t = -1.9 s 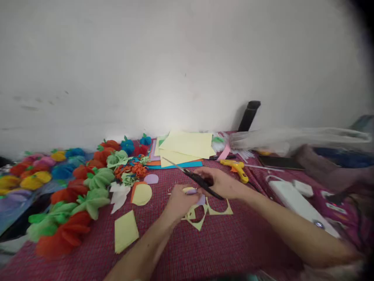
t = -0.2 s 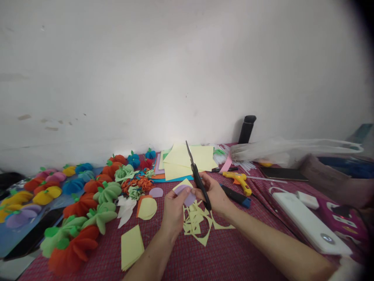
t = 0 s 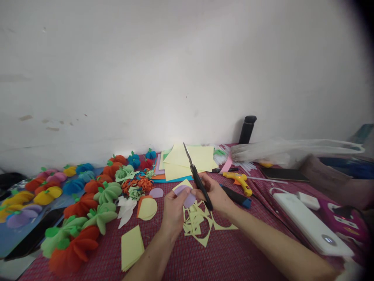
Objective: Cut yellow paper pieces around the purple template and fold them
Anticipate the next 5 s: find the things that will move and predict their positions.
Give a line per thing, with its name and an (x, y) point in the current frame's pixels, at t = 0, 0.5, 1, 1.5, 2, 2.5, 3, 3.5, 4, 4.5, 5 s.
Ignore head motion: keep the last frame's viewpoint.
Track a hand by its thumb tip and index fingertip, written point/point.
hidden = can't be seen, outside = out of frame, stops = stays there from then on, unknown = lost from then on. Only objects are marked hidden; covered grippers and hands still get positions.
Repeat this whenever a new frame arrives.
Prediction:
black-handled scissors: (196, 176) (205, 206) (200, 206) (199, 205) (204, 206) (210, 209) (214, 209) (219, 211) (219, 210) (222, 211) (224, 212)
round purple paper template: (187, 196) (181, 194) (182, 196) (182, 196) (183, 197) (186, 199) (189, 200) (193, 203) (194, 205) (195, 206) (197, 208)
yellow paper piece with rounded edge: (183, 186) (177, 184) (178, 185) (178, 185) (179, 186) (183, 187) (187, 188) (193, 190) (191, 193) stops
left hand: (189, 188)/(189, 188) (184, 186)/(182, 186) (185, 187)/(183, 188) (185, 187)/(184, 188) (186, 188)/(185, 189) (191, 190)/(189, 192) (194, 193)/(193, 194) (199, 198)/(198, 197) (201, 198)/(199, 199) (202, 200)/(201, 201) (203, 201)/(202, 204)
right hand: (192, 192)/(194, 180) (215, 224)/(201, 215) (204, 223)/(197, 218) (202, 222)/(196, 217) (205, 222)/(197, 214) (212, 224)/(200, 212) (217, 224)/(206, 216) (224, 227)/(212, 219) (225, 225)/(217, 223) (227, 225)/(218, 221) (230, 226)/(220, 221)

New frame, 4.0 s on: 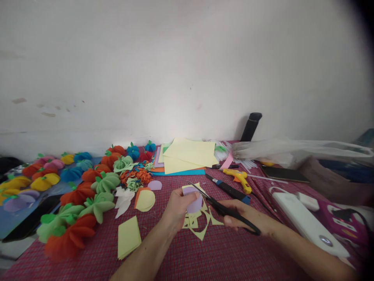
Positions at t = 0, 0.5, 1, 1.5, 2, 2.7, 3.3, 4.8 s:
black-handled scissors: (219, 207) (223, 208) (224, 208) (218, 184) (206, 187) (210, 184) (221, 196) (222, 209)
round purple paper template: (193, 200) (195, 201) (196, 203) (198, 204) (201, 209) (202, 204) (199, 204) (199, 204)
yellow paper piece with rounded edge: (191, 187) (191, 188) (191, 190) (193, 192) (198, 197) (199, 192) (196, 190) (196, 191)
left hand: (201, 194)/(199, 194) (202, 195)/(201, 196) (204, 197)/(202, 199) (207, 199)/(204, 201) (211, 205)/(207, 207) (202, 193)/(202, 194) (198, 192)/(196, 196) (200, 193)/(197, 198)
right hand: (225, 222)/(216, 219) (227, 222)/(217, 217) (229, 223)/(219, 217) (214, 202)/(212, 186) (207, 204)/(202, 188) (209, 199)/(205, 183) (223, 214)/(212, 202) (226, 224)/(216, 218)

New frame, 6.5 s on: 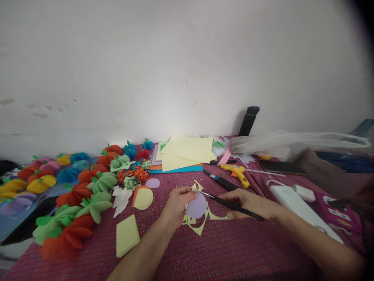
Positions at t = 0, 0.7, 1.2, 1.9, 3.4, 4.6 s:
black-handled scissors: (227, 204) (228, 202) (215, 181) (207, 178) (200, 179) (199, 180)
round purple paper template: (196, 205) (197, 206) (190, 192) (198, 192) (198, 196) (198, 196)
yellow paper piece with rounded edge: hidden hidden hidden (190, 190) (146, 198) (146, 198)
left hand: (199, 194)/(196, 196) (200, 196)/(198, 198) (189, 183)/(189, 184) (189, 180)/(195, 184) (128, 215)/(125, 218) (127, 239)/(123, 243)
right hand: (228, 217)/(216, 212) (232, 212)/(220, 205) (211, 191)/(207, 181) (201, 190)/(202, 179) (200, 192)/(198, 183) (201, 190)/(197, 182)

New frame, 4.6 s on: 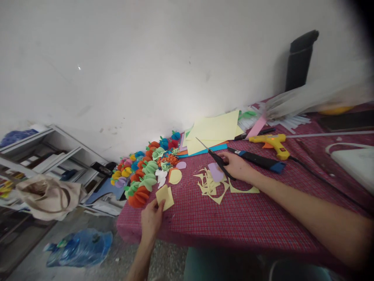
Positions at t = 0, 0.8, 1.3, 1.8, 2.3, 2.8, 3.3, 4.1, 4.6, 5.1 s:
black-handled scissors: (215, 158) (216, 153) (215, 155) (213, 154) (212, 155) (220, 149) (215, 153) (214, 152) (214, 154) (216, 152)
round purple paper template: (216, 172) (214, 167) (213, 169) (213, 168) (212, 169) (208, 166) (211, 167) (198, 162) (201, 162) (207, 164)
rectangular yellow paper piece: (162, 195) (208, 163) (209, 166) (209, 166) (208, 167) (210, 162) (211, 163) (199, 158) (201, 159) (207, 160)
left hand: (163, 201)/(164, 203) (210, 169)/(213, 174) (212, 172)/(214, 177) (213, 168)/(213, 179) (212, 168)/(213, 178) (207, 165)/(210, 174) (204, 164)/(210, 166) (197, 161)/(200, 164) (201, 162)/(204, 165) (205, 165)/(209, 168)
right hand: (217, 167)/(213, 159) (217, 164)/(214, 152) (216, 164)/(212, 154) (216, 165)/(212, 154) (216, 165)/(212, 154) (215, 159)/(218, 147) (214, 166)/(214, 155) (209, 167)/(213, 155) (208, 168)/(211, 155) (211, 165)/(214, 154)

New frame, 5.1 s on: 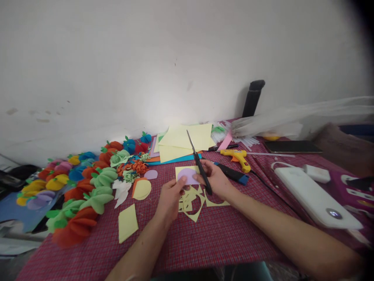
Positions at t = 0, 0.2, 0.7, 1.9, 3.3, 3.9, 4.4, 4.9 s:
black-handled scissors: (199, 163) (200, 163) (200, 163) (194, 169) (191, 169) (182, 184) stops
round purple paper template: (188, 176) (188, 176) (189, 177) (186, 185) (165, 176) (158, 175) stops
rectangular yellow paper piece: (186, 172) (188, 172) (188, 172) (184, 181) (163, 171) (152, 175) stops
left hand: (186, 177)/(189, 181) (178, 171)/(187, 173) (183, 176)/(188, 177) (191, 184)/(192, 181) (171, 173)/(171, 172) (161, 174)/(167, 172) stops
right hand: (193, 178)/(195, 165) (194, 178)/(197, 165) (195, 178)/(196, 165) (191, 186)/(191, 172) (190, 184)/(189, 173) (187, 201)/(179, 189) stops

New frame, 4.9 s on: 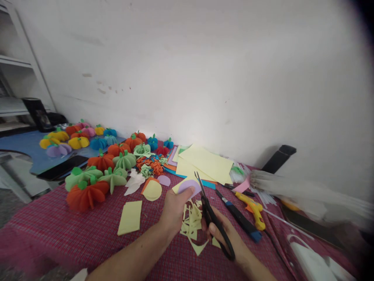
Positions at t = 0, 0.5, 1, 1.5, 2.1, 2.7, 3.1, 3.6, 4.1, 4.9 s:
black-handled scissors: (207, 206) (207, 206) (207, 206) (208, 206) (209, 206) (214, 208) (213, 208) (213, 208) (213, 207) (222, 213)
round purple paper template: (189, 188) (189, 188) (189, 188) (188, 187) (188, 187) (192, 191) (193, 193) (193, 193) (193, 193) (196, 199)
rectangular yellow paper piece: (184, 184) (184, 184) (184, 184) (183, 183) (183, 183) (188, 186) (190, 187) (190, 187) (190, 188) (195, 193)
left hand: (195, 188)/(195, 188) (195, 188)/(195, 188) (194, 188)/(194, 189) (194, 188)/(193, 189) (195, 188)/(195, 187) (199, 193)/(199, 194) (199, 195)/(200, 194) (200, 196)/(200, 195) (200, 196)/(200, 195) (201, 202)/(202, 202)
right hand: (209, 224)/(200, 209) (210, 225)/(200, 209) (210, 224)/(200, 210) (212, 225)/(201, 214) (214, 225)/(209, 225) (222, 227)/(206, 213) (221, 227)/(208, 217) (220, 227)/(215, 228) (220, 226)/(211, 223) (234, 232)/(219, 223)

